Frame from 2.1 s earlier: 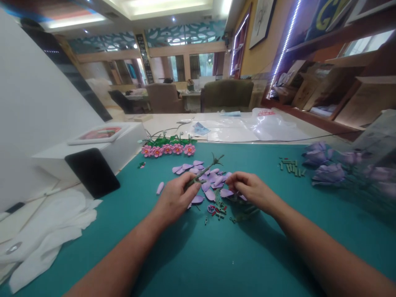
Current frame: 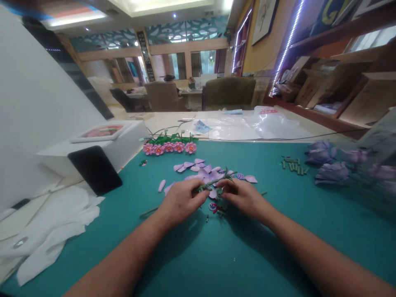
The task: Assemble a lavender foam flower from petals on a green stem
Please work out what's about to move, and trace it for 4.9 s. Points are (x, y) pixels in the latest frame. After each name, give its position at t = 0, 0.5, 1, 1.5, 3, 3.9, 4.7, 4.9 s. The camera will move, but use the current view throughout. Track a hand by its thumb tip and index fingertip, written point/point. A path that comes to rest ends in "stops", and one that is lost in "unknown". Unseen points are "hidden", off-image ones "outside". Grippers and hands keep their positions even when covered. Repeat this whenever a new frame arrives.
green flower stem with sepals: (205, 186) (206, 187) (206, 186) (208, 187) (210, 192) (211, 194) (203, 184) (204, 185)
left hand: (207, 193)/(202, 199) (207, 193)/(201, 199) (206, 193)/(202, 199) (209, 193)/(201, 201) (211, 198)/(204, 206) (211, 200)/(207, 206) (203, 189)/(194, 198) (202, 190)/(193, 198)
right hand: (222, 197)/(216, 191) (230, 198)/(226, 201) (229, 202)/(228, 205) (216, 193)/(215, 191) (215, 194)/(213, 197) (215, 193)/(216, 198) (224, 189)/(219, 192) (224, 189)/(219, 192)

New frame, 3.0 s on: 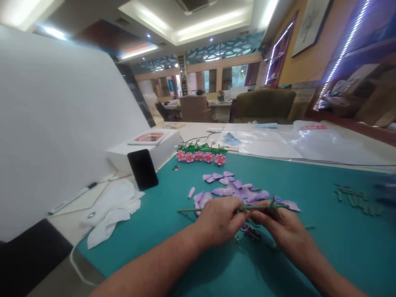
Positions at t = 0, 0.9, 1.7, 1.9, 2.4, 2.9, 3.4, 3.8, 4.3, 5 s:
green flower stem with sepals: (244, 208) (247, 210) (238, 198) (239, 200) (239, 202) (243, 210) (246, 209) (245, 209) (242, 204) (241, 205)
left hand: (246, 215)/(238, 221) (246, 217)/(241, 223) (238, 204)/(228, 210) (236, 205)/(227, 211) (237, 206)/(228, 212) (240, 213)/(233, 222) (245, 214)/(235, 222) (245, 213)/(235, 221) (239, 209)/(229, 214) (237, 209)/(228, 214)
right hand: (251, 212)/(247, 214) (252, 211)/(251, 216) (258, 208)/(251, 210) (258, 209)/(251, 210) (258, 218)/(257, 221) (251, 211)/(248, 213) (251, 212)/(252, 216) (251, 211)/(250, 215) (262, 205)/(258, 208) (259, 209)/(256, 212)

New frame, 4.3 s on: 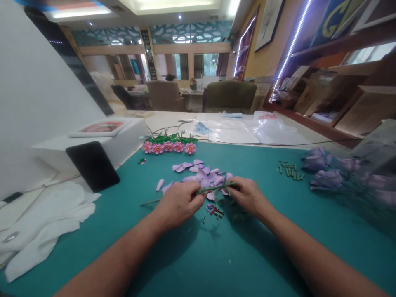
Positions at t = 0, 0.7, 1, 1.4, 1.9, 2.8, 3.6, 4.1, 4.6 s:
left hand: (203, 195)/(193, 202) (201, 195)/(193, 202) (202, 195)/(192, 201) (205, 197)/(194, 202) (204, 196)/(201, 202) (203, 198)/(199, 206) stops
right hand: (225, 188)/(222, 190) (223, 191)/(221, 194) (223, 201)/(220, 202) (219, 193)/(219, 193) (212, 196)/(212, 191) (209, 201)/(209, 192) (213, 205)/(212, 193) stops

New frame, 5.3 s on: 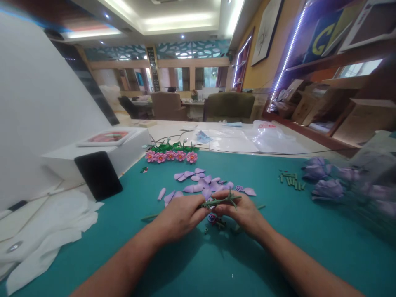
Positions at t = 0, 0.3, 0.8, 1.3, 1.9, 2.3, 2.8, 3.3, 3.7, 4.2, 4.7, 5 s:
green flower stem with sepals: (209, 204) (210, 203) (210, 202) (203, 197) (196, 188) (194, 187) (191, 190) (194, 179) (192, 178) (194, 184) (186, 183) (178, 178)
lavender petal: hidden hidden hidden hidden hidden hidden (217, 183) (218, 183) (221, 185) (217, 188) (205, 188) (197, 178)
left hand: (209, 208)/(201, 217) (210, 209)/(204, 218) (210, 208)/(203, 218) (205, 201)/(202, 207) (200, 192)/(192, 203) (197, 193)/(192, 201) (195, 195)/(195, 199) (204, 189)/(200, 190) (203, 187)/(199, 188) (203, 191)/(197, 195) (192, 191)/(190, 192) (184, 184)/(180, 187)
right hand: (215, 209)/(213, 199) (215, 210)/(213, 204) (215, 208)/(212, 205) (227, 201)/(223, 202) (242, 187)/(237, 187) (229, 190)/(223, 191) (222, 191)/(220, 193) (216, 187)/(217, 183) (220, 190)/(218, 183) (216, 192)/(214, 187) (203, 192)/(202, 188) (199, 181)/(197, 169)

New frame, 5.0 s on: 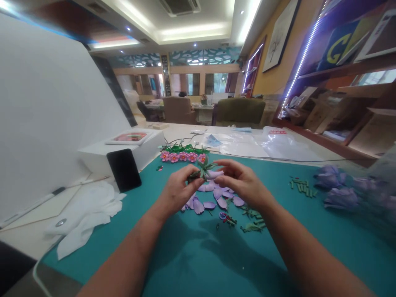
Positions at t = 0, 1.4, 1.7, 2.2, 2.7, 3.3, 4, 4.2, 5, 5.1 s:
lavender petal: (214, 175) (210, 177) (213, 181) (213, 183) (213, 182) (213, 184) (214, 184) (213, 182) (209, 176) (208, 175)
lavender petal: hidden (223, 176) (222, 172) (216, 175) (215, 176) (214, 177) (215, 178) (214, 176) (209, 171) (208, 170)
right hand: (216, 177)/(213, 168) (223, 178)/(220, 175) (225, 173)/(226, 174) (226, 175)/(221, 178) (223, 177)/(220, 179) (222, 180)/(219, 183) (221, 180)/(219, 183) (222, 179)/(217, 181) (236, 169)/(231, 170) (243, 167)/(238, 169)

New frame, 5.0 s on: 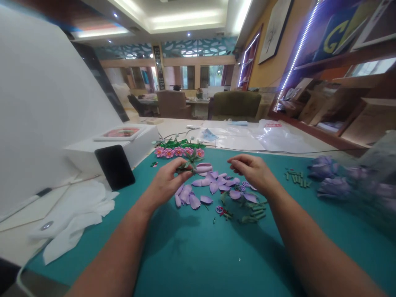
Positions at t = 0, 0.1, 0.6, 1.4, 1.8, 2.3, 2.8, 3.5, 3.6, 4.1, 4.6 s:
lavender petal: (204, 170) (203, 169) (202, 168) (200, 169) (199, 169) (199, 169) (200, 170) (202, 171) (202, 171) (200, 169) (196, 164)
lavender petal: (204, 165) (203, 164) (203, 164) (200, 165) (197, 165) (197, 165) (198, 166) (200, 167) (201, 167) (198, 165) (194, 161)
lavender petal: (252, 187) (252, 187) (256, 186) (220, 172) (209, 176) (204, 177) (200, 178) (201, 178) (201, 178) (201, 175) (196, 170)
right hand: (232, 162)/(227, 164) (239, 161)/(235, 162) (254, 186)/(253, 183) (223, 170)/(219, 170) (206, 179)/(210, 179) (205, 181)/(204, 182) (203, 183)/(206, 187) (205, 182)/(207, 190) (205, 182)/(207, 189) (206, 179)/(207, 178) (209, 186)/(202, 180)

